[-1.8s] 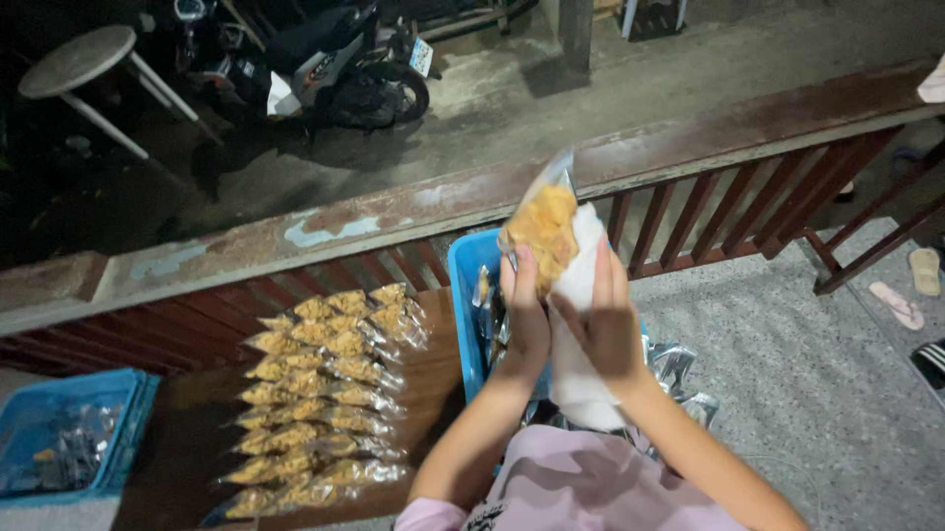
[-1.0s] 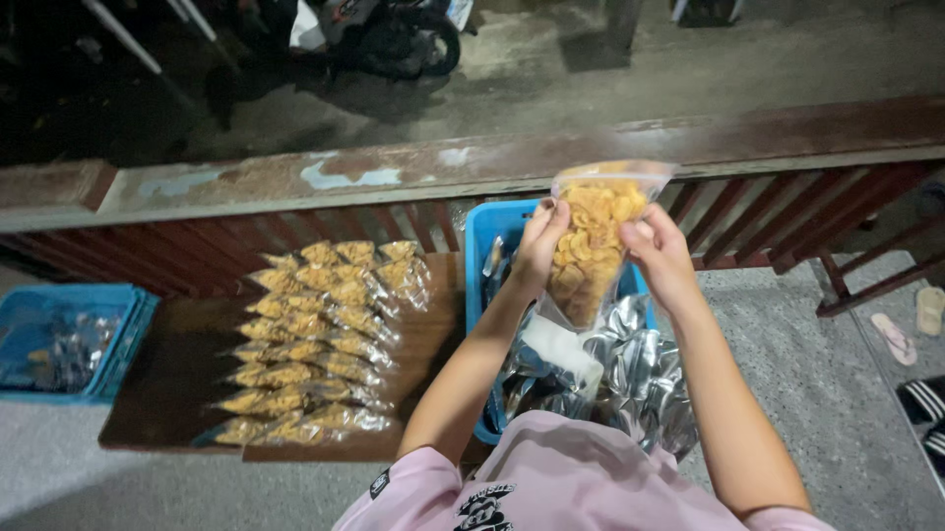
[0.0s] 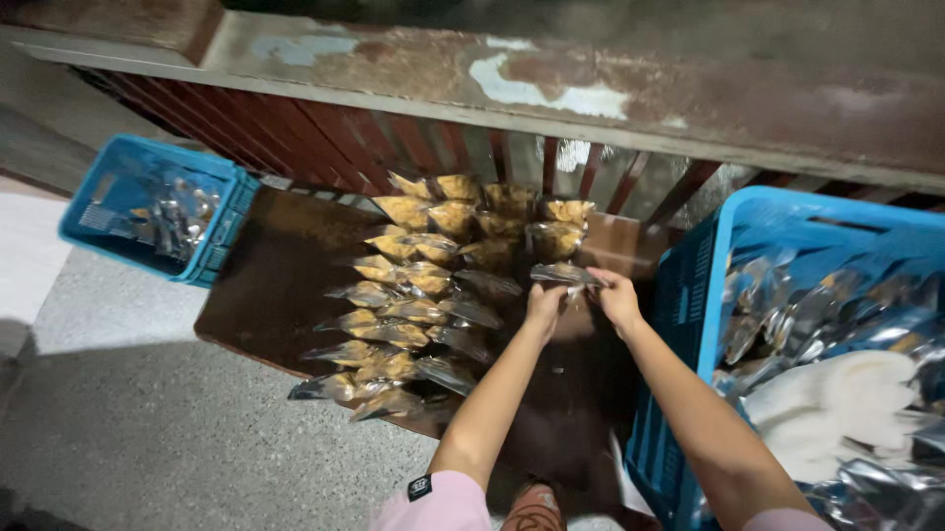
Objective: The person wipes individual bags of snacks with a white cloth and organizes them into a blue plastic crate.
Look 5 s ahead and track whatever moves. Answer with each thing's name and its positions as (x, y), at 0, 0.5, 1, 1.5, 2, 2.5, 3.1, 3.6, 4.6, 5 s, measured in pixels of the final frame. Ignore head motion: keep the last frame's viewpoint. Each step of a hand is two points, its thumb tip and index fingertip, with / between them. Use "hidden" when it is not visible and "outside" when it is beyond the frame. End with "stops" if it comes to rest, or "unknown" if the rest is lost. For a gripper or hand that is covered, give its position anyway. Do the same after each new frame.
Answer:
white cloth: (830, 410) (830, 410) (824, 386) outside outside outside outside outside outside outside
clear and foil bag of yellow chips: (569, 282) (545, 276) (537, 256) stops
clear and foil bag of yellow chips: hidden hidden hidden hidden hidden (911, 397) (921, 502) outside (944, 504) outside
left hand: (567, 284)/(563, 269) (550, 284)/(543, 279) (672, 359)/(674, 338) (862, 416)/(897, 403) (938, 451)/(921, 420) (900, 374)/(916, 345) outside outside outside outside
right hand: (590, 282)/(580, 266) (574, 282)/(578, 255) (757, 429)/(764, 383) outside outside outside outside outside outside outside

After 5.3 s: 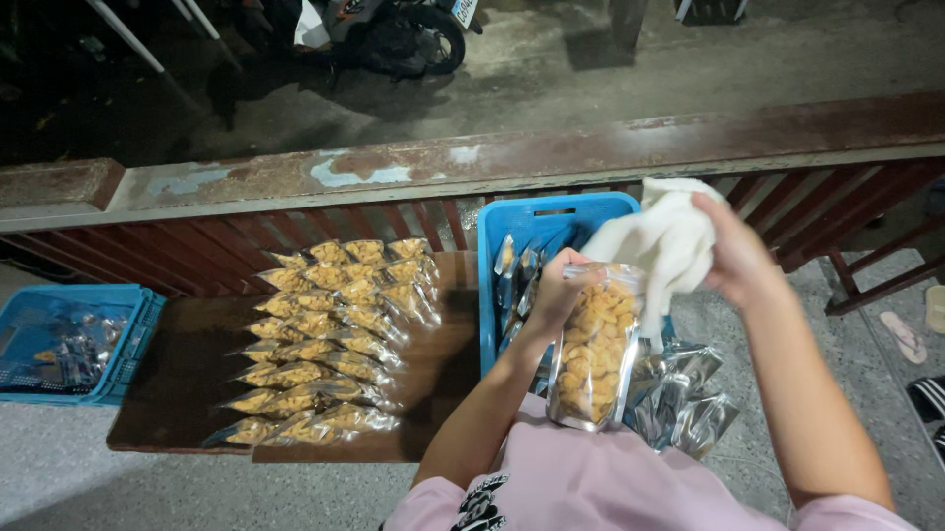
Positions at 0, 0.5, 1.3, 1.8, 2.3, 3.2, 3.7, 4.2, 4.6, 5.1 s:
white cloth: (667, 243) (622, 252) (635, 255) (625, 259) (630, 257) (625, 312) (636, 309) (629, 312) (650, 309) (653, 273)
clear and foil bag of yellow chips: (596, 347) (604, 348) (608, 346) (613, 347) (610, 347) (612, 349) (609, 348) (615, 352) (598, 323) (597, 296)
left hand: (601, 274)/(592, 269) (596, 260)/(612, 268) (595, 252)/(620, 263) (594, 243)/(627, 262) (595, 260)/(611, 271) (604, 285)/(618, 272) (596, 261)/(598, 272) (618, 284)/(625, 270) (552, 246)/(562, 255) (597, 221)/(562, 195)
right hand: (695, 203)/(668, 212) (626, 278)/(628, 256) (657, 277)/(646, 266) (640, 275)/(614, 264) (655, 274)/(632, 264) (631, 282)/(626, 265) (658, 281)/(658, 267) (633, 281)/(634, 269) (672, 288)/(669, 275) (651, 266)/(647, 253)

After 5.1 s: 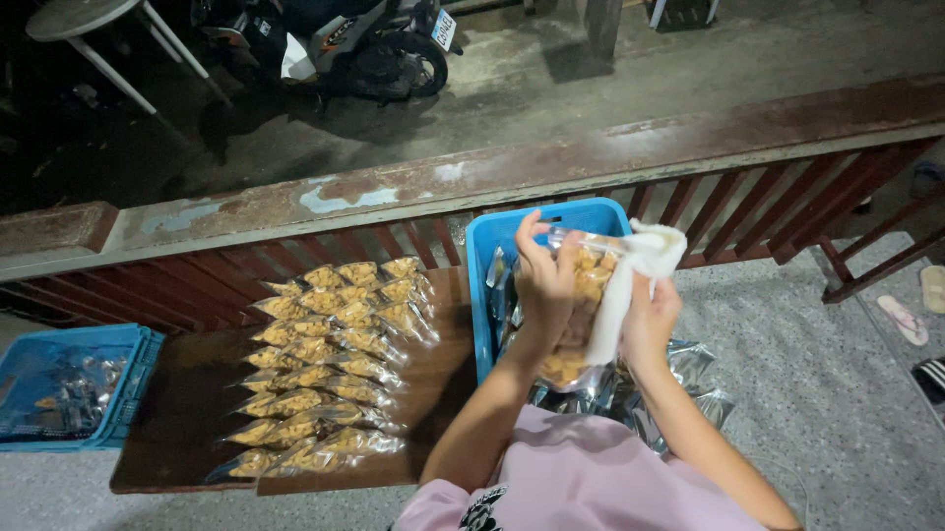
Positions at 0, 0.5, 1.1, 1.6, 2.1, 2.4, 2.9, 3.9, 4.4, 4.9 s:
white cloth: (635, 280) (594, 268) (590, 275) (592, 271) (563, 227) (568, 306) (633, 290) (563, 296) (574, 285) (591, 340)
clear and foil bag of yellow chips: (582, 307) (562, 278) (558, 277) (557, 262) (529, 240) (525, 237) (561, 235) (525, 230) (544, 238) (533, 251)
left hand: (572, 235)/(537, 212) (539, 263)/(575, 254) (603, 308)/(579, 247) (547, 253)/(581, 245) (507, 226)/(547, 209) (482, 214)/(499, 183) (505, 216)/(477, 210) (493, 224)/(515, 203) (522, 235)/(544, 218) (487, 219)/(521, 203)
right hand: (633, 274)/(628, 261) (582, 312)/(568, 286) (587, 251)/(577, 237) (543, 294)/(564, 247) (560, 287)/(568, 237) (568, 313)/(568, 271) (620, 307)/(629, 280) (539, 313)/(541, 291) (550, 295)/(549, 281) (577, 344)/(582, 313)

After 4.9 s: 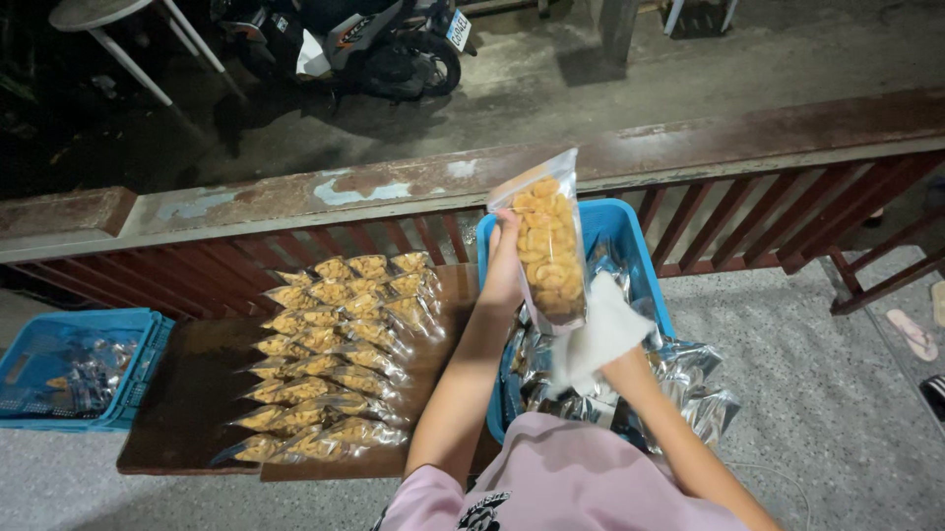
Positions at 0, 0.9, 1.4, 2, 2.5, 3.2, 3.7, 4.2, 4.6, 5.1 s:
white cloth: (600, 336) (542, 339) (542, 339) (542, 339) (542, 339) (528, 338) (678, 323) (714, 350) (732, 333) (753, 339)
clear and foil bag of yellow chips: (546, 243) (432, 269) (429, 321) (425, 328) (421, 337) stops
left hand: (503, 208)/(536, 194) (395, 235)/(406, 244) (413, 329)/(403, 321) (425, 332)/(413, 332) (511, 356)/(490, 336) (529, 369)/(527, 365) (636, 321)/(650, 301) (724, 310)/(749, 284) (669, 304)/(677, 277) (620, 392)/(611, 358)
right hand: (585, 338)/(591, 307) (465, 246)/(468, 242) (443, 314)/(447, 311) (441, 330)/(443, 311) (570, 390)/(573, 361) (602, 359)/(598, 338) (653, 325)/(642, 316) (668, 335)/(673, 320) (733, 306)/(741, 288) (773, 314)/(760, 301)

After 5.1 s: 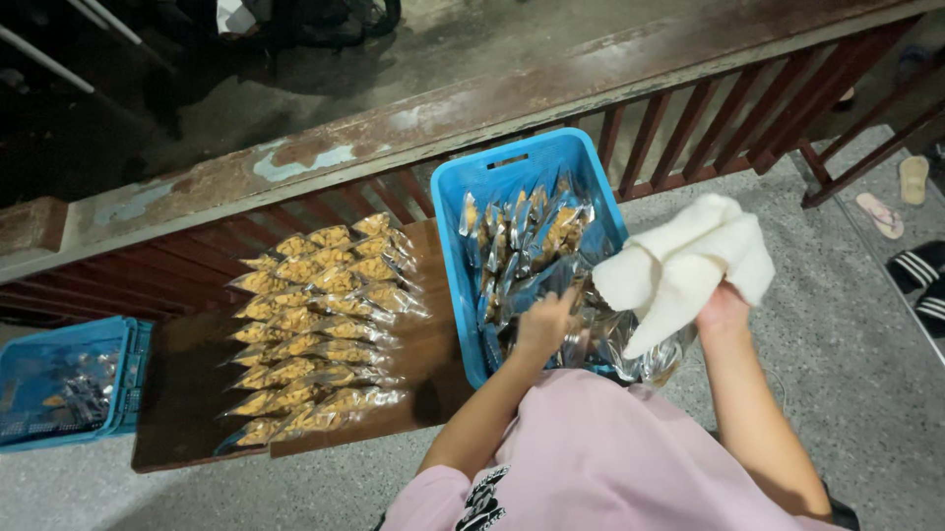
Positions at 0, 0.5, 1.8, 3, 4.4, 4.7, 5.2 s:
white cloth: (687, 265) (656, 279) (627, 248) (593, 271) (575, 284) (577, 287) (591, 286)
clear and foil bag of yellow chips: (549, 286) (558, 279) (573, 320) (571, 323) (578, 334) (572, 333) (567, 322)
left hand: (582, 328)/(572, 297) (534, 261)/(527, 247) (582, 238)/(581, 224) (568, 224)/(584, 227) (553, 234)/(569, 246) (542, 237)/(567, 250) (530, 234)/(553, 235)
right hand: (708, 237)/(698, 225) (662, 240)/(644, 237) (621, 258)/(616, 226) (614, 239)/(580, 226) (588, 261)/(585, 250) (595, 265)/(583, 250) (610, 251)/(602, 232)

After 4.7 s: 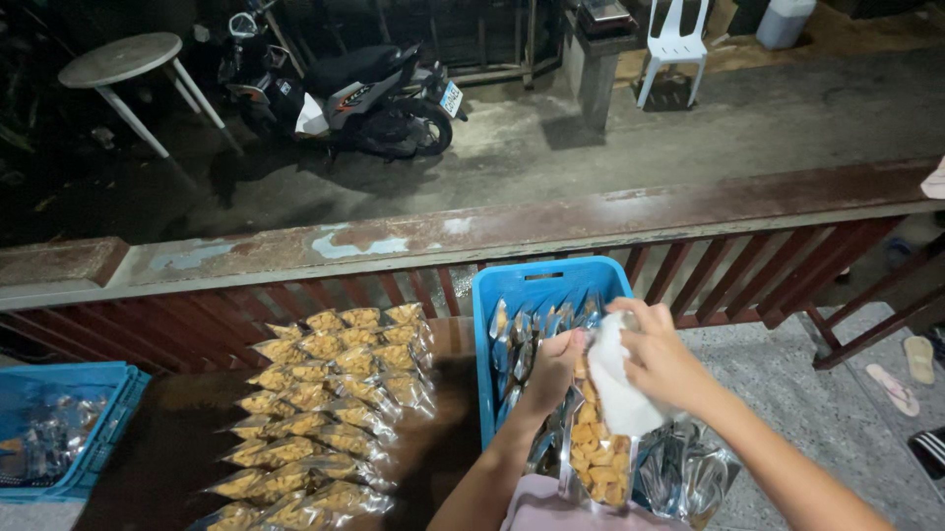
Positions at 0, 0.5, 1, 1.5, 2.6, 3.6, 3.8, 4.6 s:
white cloth: (622, 376) (631, 380) (637, 352) (642, 387) (661, 348) (587, 386) (587, 356) (606, 377)
clear and foil bag of yellow chips: (601, 428) (597, 416) (596, 411) (568, 392) (613, 372) (568, 329) (559, 325) (555, 305)
left hand: (580, 330)/(601, 346) (571, 324)/(590, 329) (594, 323)/(590, 335) (561, 316)/(564, 323) (583, 319)/(553, 296) (568, 330)/(557, 306) (575, 342)/(572, 319) (522, 292)/(513, 280)
right hand: (628, 364)/(617, 348) (641, 353)/(634, 334) (648, 350)/(626, 327) (623, 347)/(629, 339) (665, 340)/(658, 319) (591, 366)/(592, 335) (597, 357)/(609, 312) (611, 403)/(614, 363)

